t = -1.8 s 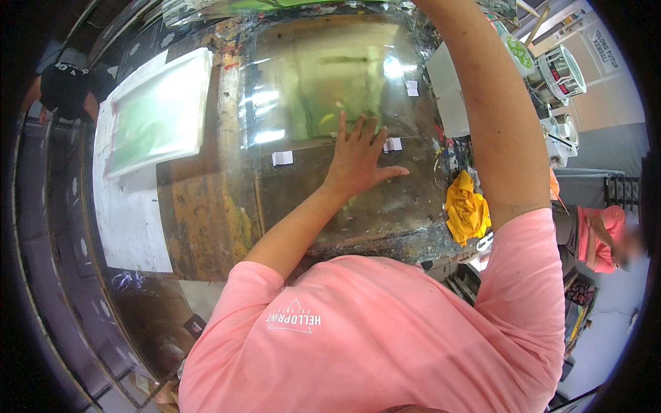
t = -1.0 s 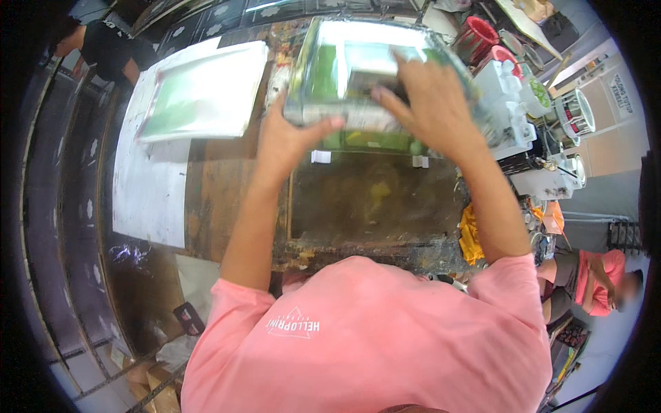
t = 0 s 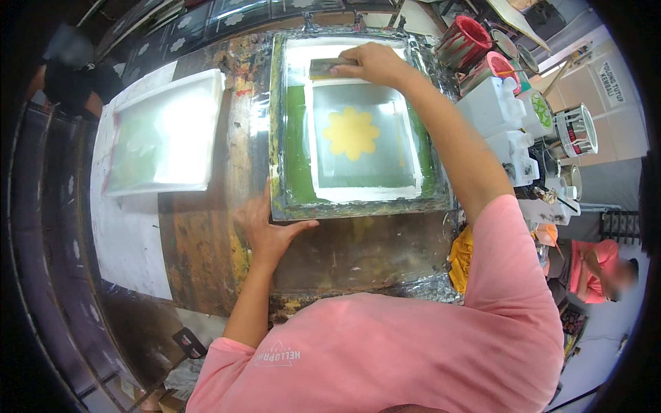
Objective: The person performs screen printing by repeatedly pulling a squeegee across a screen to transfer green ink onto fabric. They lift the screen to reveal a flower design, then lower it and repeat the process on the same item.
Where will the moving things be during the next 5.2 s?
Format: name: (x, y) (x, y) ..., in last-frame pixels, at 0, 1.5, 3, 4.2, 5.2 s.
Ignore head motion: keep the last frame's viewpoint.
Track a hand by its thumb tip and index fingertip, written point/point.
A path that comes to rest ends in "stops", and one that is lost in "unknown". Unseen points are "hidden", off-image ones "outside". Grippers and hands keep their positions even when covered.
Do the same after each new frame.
screen printing frame: (357, 126) (346, 10) (338, 11) (355, 59) (355, 124)
squeegee: (338, 68) hidden outside hidden (357, 193)
clear plastic sheet: hidden hidden (158, 140) (352, 143) hidden
left hand: (315, 225)/(272, 182) (341, 182)/(292, 145) (175, 155)/(170, 159) (416, 229)/(399, 172) (320, 218)/(276, 178)
right hand: (332, 72)/(345, 66) outside outside/(424, 9) outside (355, 205)/(361, 187)

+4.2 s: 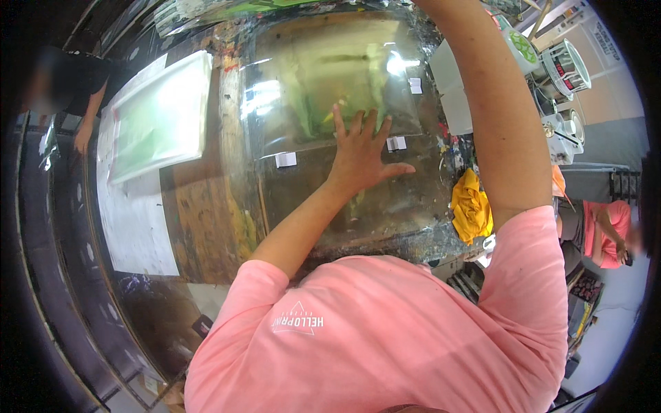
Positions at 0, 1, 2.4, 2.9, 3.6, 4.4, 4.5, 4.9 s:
screen printing frame: (305, 4) (335, 76) (333, 69) outside outside outside stops
squeegee: hidden (345, 140) (335, 123) outside outside stops
clear plastic sheet: (335, 93) hidden hidden (329, 87) (250, 80) (144, 130) stops
left hand: (411, 172)/(387, 117) (314, 172)/(268, 139) (304, 156)/(254, 128) (304, 155)/(255, 126) (182, 127)/(164, 120) (182, 149)/(162, 141) (192, 140)/(178, 137) (181, 129)/(175, 133)
right hand: outside (345, 152)/(349, 134) (341, 128)/(354, 110) outside outside outside outside outside

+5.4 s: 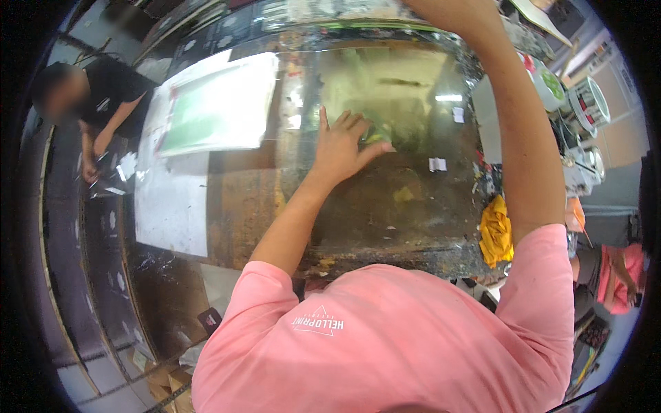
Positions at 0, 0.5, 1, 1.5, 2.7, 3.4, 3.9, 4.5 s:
screen printing frame: (372, 8) (378, 26) (373, 32) (372, 33) (395, 102) (396, 99) (395, 61) (384, 7)
squeegee: hidden hidden hidden hidden (376, 61) (388, 147) (390, 44) (389, 22)
clear plastic sheet: (356, 98) (385, 113) (388, 113) (391, 107) hidden hidden (397, 118) (396, 106)
left hand: (383, 145)/(368, 121) (448, 193)/(435, 139) (451, 197)/(439, 141) (426, 148)/(400, 108) (354, 187)/(318, 142) (353, 178)/(314, 141) (344, 121)/(292, 85) (353, 128)/(324, 106)
right hand: outside outside outside outside (374, 63)/(384, 58) (390, 152)/(403, 138) (391, 51)/(414, 39) outside

